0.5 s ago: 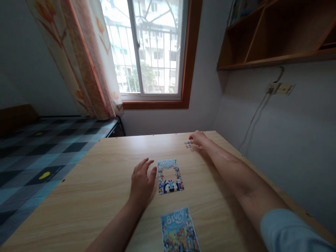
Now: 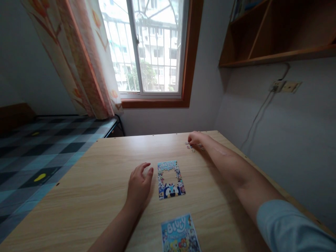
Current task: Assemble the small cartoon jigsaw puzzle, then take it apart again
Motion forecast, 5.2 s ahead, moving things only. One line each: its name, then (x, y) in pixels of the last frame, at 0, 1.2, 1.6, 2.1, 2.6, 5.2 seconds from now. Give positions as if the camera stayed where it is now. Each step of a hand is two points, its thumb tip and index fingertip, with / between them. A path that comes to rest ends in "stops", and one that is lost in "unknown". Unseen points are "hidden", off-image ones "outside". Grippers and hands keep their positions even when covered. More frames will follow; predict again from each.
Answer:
small jigsaw piece: (187, 143) (188, 145) (177, 174) (174, 182) (172, 185) (172, 184)
left hand: (150, 168)/(150, 165) (153, 170)/(154, 166) (162, 181)/(164, 182) (163, 183)/(166, 183) (168, 189)/(172, 187) (150, 169)/(153, 164)
right hand: (191, 144)/(190, 144) (187, 148)/(191, 145) (178, 178)/(177, 176) (177, 182)/(174, 183) (177, 183)/(173, 183) unknown

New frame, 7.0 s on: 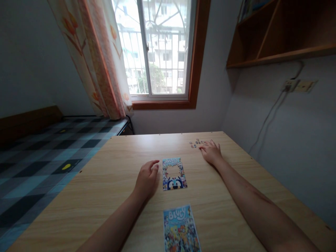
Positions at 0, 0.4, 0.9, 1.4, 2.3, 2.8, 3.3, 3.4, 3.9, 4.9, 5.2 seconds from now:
small jigsaw piece: hidden hidden (199, 150) (198, 157) (178, 173) (177, 176) stops
left hand: (156, 165)/(159, 162) (156, 165)/(158, 161) (156, 167)/(158, 161) (158, 169)/(160, 162) (171, 182)/(174, 176) (172, 183)/(173, 175) (171, 183)/(173, 175) (171, 183)/(173, 175) (177, 191)/(180, 177) stops
right hand: (201, 149)/(199, 148) (197, 149)/(197, 145) (199, 152)/(202, 152) (200, 158)/(200, 158) (180, 173)/(178, 173) (179, 175)/(177, 176) (180, 176)/(178, 176) (180, 175)/(179, 175) (183, 161)/(183, 162) (189, 153)/(189, 154) (198, 146)/(197, 140)

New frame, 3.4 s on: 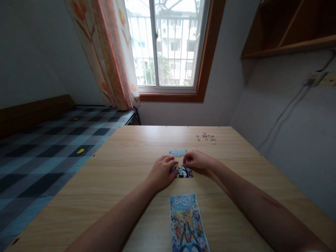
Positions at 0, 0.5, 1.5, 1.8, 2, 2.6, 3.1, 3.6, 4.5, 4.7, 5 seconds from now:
small jigsaw piece: (208, 136) (208, 136) (208, 136) (208, 136) (208, 136) (208, 136) (207, 135) (207, 139) (207, 144) (205, 146) (189, 146)
left hand: (177, 171)/(179, 164) (182, 179)/(185, 167) (183, 181)/(186, 167) (182, 181)/(185, 167) (182, 181)/(185, 165) (167, 157)/(168, 151) (168, 158)/(170, 152) (169, 159)/(170, 153) (167, 159)/(168, 152) (167, 160)/(169, 153) (172, 166)/(170, 154)
right hand: (185, 165)/(184, 165) (189, 152)/(189, 153) (195, 145)/(195, 146) (204, 138)/(203, 133) (213, 137)/(213, 131) (210, 138)/(207, 137) (210, 138)/(206, 135) (211, 138)/(208, 139) (208, 146)/(210, 146) (207, 148)/(208, 148) (190, 148)/(190, 147)

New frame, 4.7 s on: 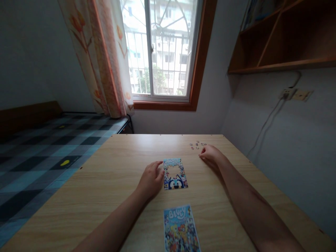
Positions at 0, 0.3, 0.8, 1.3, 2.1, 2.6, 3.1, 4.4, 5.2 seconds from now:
small jigsaw piece: (200, 155) (184, 155) (169, 175) (169, 176) stops
left hand: (162, 171)/(163, 163) (167, 177)/(165, 164) (168, 182)/(168, 169) (169, 182)/(169, 169) (169, 183)/(169, 169) (169, 178)/(170, 171) (168, 177)/(169, 177) (168, 180)/(169, 178) (168, 176)/(169, 177)
right hand: (201, 157)/(202, 157) (184, 158)/(185, 156) (170, 176)/(169, 177) (171, 176)/(169, 177) (173, 167)/(172, 167) (172, 170)/(177, 172) (172, 161)/(177, 166) (181, 153)/(183, 159) (181, 154)/(183, 158)

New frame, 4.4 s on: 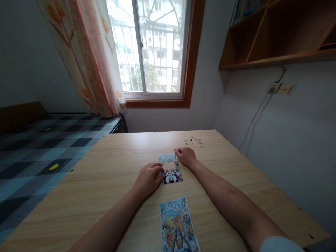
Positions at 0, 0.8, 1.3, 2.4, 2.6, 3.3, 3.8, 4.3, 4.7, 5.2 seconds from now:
left hand: (163, 176)/(164, 174) (163, 172)/(164, 174) (161, 171)/(163, 172) (157, 170)/(159, 168) stops
right hand: (176, 150)/(178, 155) (176, 151)/(177, 154) (179, 150)/(180, 153) (181, 150)/(182, 153) (182, 151)/(183, 155) (186, 149)/(186, 153) (187, 143)/(188, 142) (214, 144)/(218, 135) (207, 144)/(205, 138) (205, 141)/(203, 140)

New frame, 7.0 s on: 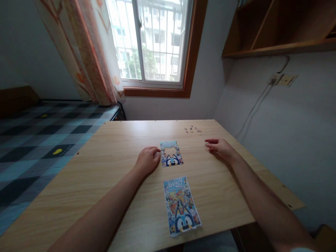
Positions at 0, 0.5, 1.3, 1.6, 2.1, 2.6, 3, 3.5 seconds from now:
small jigsaw piece: (206, 144) (199, 147) (187, 150) (175, 155) (172, 159) stops
left hand: (159, 155)/(161, 153) (162, 155)/(163, 152) (171, 164)/(169, 153) stops
right hand: (206, 146)/(205, 142) (200, 148)/(198, 145) (187, 151)/(186, 150) (175, 156)/(174, 155) (174, 159)/(172, 160) (174, 159)/(173, 160) (173, 160)/(173, 160) (178, 149)/(175, 149)

